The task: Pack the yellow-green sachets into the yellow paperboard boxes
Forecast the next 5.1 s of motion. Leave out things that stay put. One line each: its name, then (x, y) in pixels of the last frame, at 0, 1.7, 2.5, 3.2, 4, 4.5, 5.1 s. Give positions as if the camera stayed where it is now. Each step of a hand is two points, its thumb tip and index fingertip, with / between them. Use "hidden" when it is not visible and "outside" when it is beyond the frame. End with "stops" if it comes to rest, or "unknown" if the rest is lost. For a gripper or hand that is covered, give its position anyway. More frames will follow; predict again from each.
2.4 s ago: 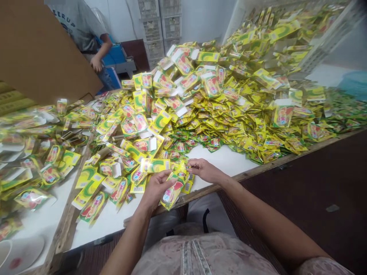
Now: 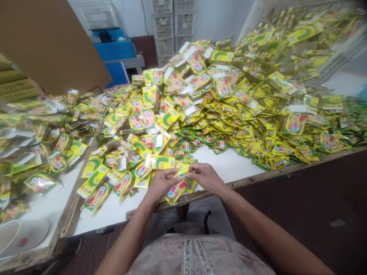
yellow paperboard box: (161, 162) (161, 162) (165, 152) (180, 170) (180, 176) (181, 177) (179, 186)
green sachet: hidden hidden (200, 153) (189, 153) hidden hidden hidden
yellow-green sachet: hidden hidden hidden hidden (231, 121) (204, 153) (190, 169)
left hand: (185, 179)/(183, 171) (68, 123)/(46, 112) (166, 157)/(164, 156) (183, 165)/(179, 159) (183, 167)/(179, 163) (184, 170)/(180, 165) (184, 177)/(183, 172)
right hand: (186, 173)/(185, 174) (193, 155)/(183, 144) (195, 155)/(194, 152) (190, 151)/(192, 154) (228, 126)/(222, 125) (208, 156)/(207, 155) (190, 173)/(190, 171)

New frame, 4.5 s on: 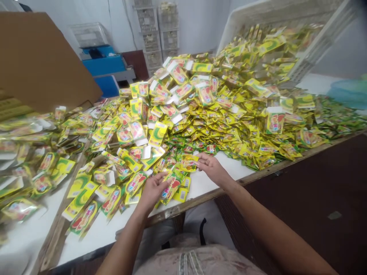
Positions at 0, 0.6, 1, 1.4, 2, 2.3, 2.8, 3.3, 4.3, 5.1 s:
yellow paperboard box: (170, 188) (168, 197) (169, 193) (169, 190) hidden hidden hidden hidden hidden hidden
yellow paperboard box: (185, 182) (185, 182) (185, 182) (185, 182) (185, 182) (176, 179) (174, 197) (168, 188) (166, 197) (168, 194)
yellow-green sachet: (190, 160) (178, 178) (171, 178) hidden hidden hidden hidden hidden hidden hidden
green sachet: hidden hidden hidden hidden hidden hidden hidden (197, 152) (180, 181) hidden
left hand: (172, 181)/(169, 175) (172, 188)/(172, 182) (171, 184)/(170, 178) (173, 188)/(174, 178) (98, 157)/(96, 154) (165, 182)/(163, 184) (172, 180)/(167, 178) (174, 187)/(170, 184) (169, 191)/(171, 184) (170, 182)/(168, 177)
right hand: (194, 163)/(194, 163) (179, 183)/(179, 181) (180, 180)/(175, 177) (170, 189)/(171, 173) (181, 174)/(184, 173) (182, 189)/(181, 186) (182, 170)/(178, 169) (198, 152)/(199, 153) (177, 182)/(177, 176) (224, 130)/(219, 130)

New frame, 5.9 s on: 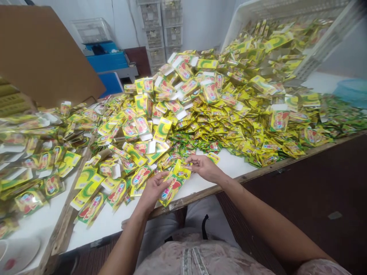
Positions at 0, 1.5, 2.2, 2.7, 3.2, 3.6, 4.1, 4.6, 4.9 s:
yellow paperboard box: (212, 159) (212, 159) (212, 159) (212, 159) (203, 165) (206, 164) (186, 166) (171, 182) (173, 176)
green sachet: hidden hidden hidden hidden hidden hidden hidden (189, 164) (196, 166)
left hand: (174, 180)/(172, 173) (176, 184)/(176, 178) (176, 182)/(177, 179) (176, 190)/(177, 186) unknown
right hand: (185, 167)/(186, 167) (178, 178)/(183, 183) (175, 187)/(177, 188) (176, 186)/(175, 187) (201, 161)/(201, 160) (199, 170)/(206, 158) (199, 182)/(190, 174) (193, 169)/(185, 161) (196, 166)/(194, 166)

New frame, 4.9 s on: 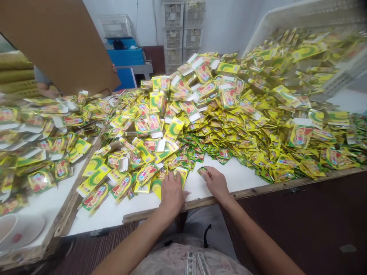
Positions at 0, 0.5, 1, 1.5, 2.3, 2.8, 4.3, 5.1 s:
yellow paperboard box: (179, 178) (174, 188) (169, 191) (162, 189) (171, 191) (176, 190) hidden hidden
yellow paperboard box: hidden hidden hidden hidden (208, 168) (208, 168) (199, 169) (182, 180)
green sachet: (204, 172) (187, 171) (178, 174) hidden hidden hidden hidden hidden
left hand: (185, 189)/(179, 173) (175, 179)/(175, 177) (171, 186)/(171, 181) (163, 182)/(162, 177) (172, 181)/(173, 177) (177, 182)/(177, 178) (153, 153)/(142, 135) (185, 177)/(183, 171)
right hand: (204, 171)/(201, 171) (186, 168)/(187, 167) (175, 174)/(178, 175) (176, 157)/(178, 161) (182, 177)/(188, 176) (188, 177)/(188, 175) (199, 177)/(200, 168) (200, 158)/(200, 158)

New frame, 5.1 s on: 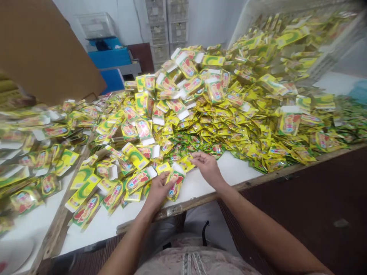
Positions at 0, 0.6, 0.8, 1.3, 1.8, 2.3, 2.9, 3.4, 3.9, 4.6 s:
yellow paperboard box: (175, 183) (170, 195) (167, 194) (172, 195) (171, 198) (176, 197) (173, 199) (171, 206) hidden hidden
yellow-green sachet: (187, 163) (179, 180) (175, 178) hidden hidden hidden hidden hidden hidden hidden
green sachet: hidden hidden (188, 154) (184, 172) (183, 178) (185, 172) (187, 182) hidden hidden hidden
green sachet: hidden hidden hidden hidden hidden hidden hidden (206, 184) (202, 178) (181, 180)
left hand: (177, 179)/(176, 173) (175, 187)/(171, 180) (172, 184)/(166, 176) (176, 186)/(172, 176) (176, 189)/(174, 177) (180, 189)/(177, 176) (178, 192)/(178, 181) (178, 194)/(176, 186) (61, 141)/(53, 139) (183, 180)/(181, 182)
right hand: (191, 157)/(192, 158) (193, 164)/(188, 158) (195, 158)/(187, 153) (183, 175)/(183, 165) (184, 179)/(185, 179) (182, 174)/(185, 169) (183, 186)/(183, 186) (174, 190)/(174, 176) (202, 180)/(200, 166) (184, 170)/(189, 166)

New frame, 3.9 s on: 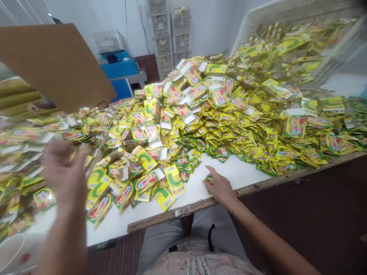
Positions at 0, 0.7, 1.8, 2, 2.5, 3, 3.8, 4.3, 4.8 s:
yellow paperboard box: (174, 180) (174, 180) (174, 180) (174, 180) (174, 180) (174, 179) (186, 181) (184, 187) (185, 189)
green sachet: (209, 179) (188, 179) (179, 178) (179, 176) hidden hidden hidden hidden hidden
yellow-green sachet: hidden hidden (214, 162) (195, 167) (185, 179) (203, 168) (203, 166) (198, 170) (192, 172)
left hand: (86, 142)/(78, 140) (190, 179)/(188, 182) (181, 176)/(177, 175) (181, 173)/(177, 174) (186, 181)/(180, 178) (166, 186)/(174, 166) (182, 179)/(182, 179) (179, 183)/(180, 182) (184, 185)/(184, 182)
right hand: (208, 182)/(206, 167) (191, 170)/(195, 167) (214, 164)/(208, 157) (201, 170)/(202, 164) (186, 181)/(190, 186) (200, 169)/(201, 172) (203, 165)/(201, 165) (196, 170)/(195, 171) (191, 174)/(193, 173)

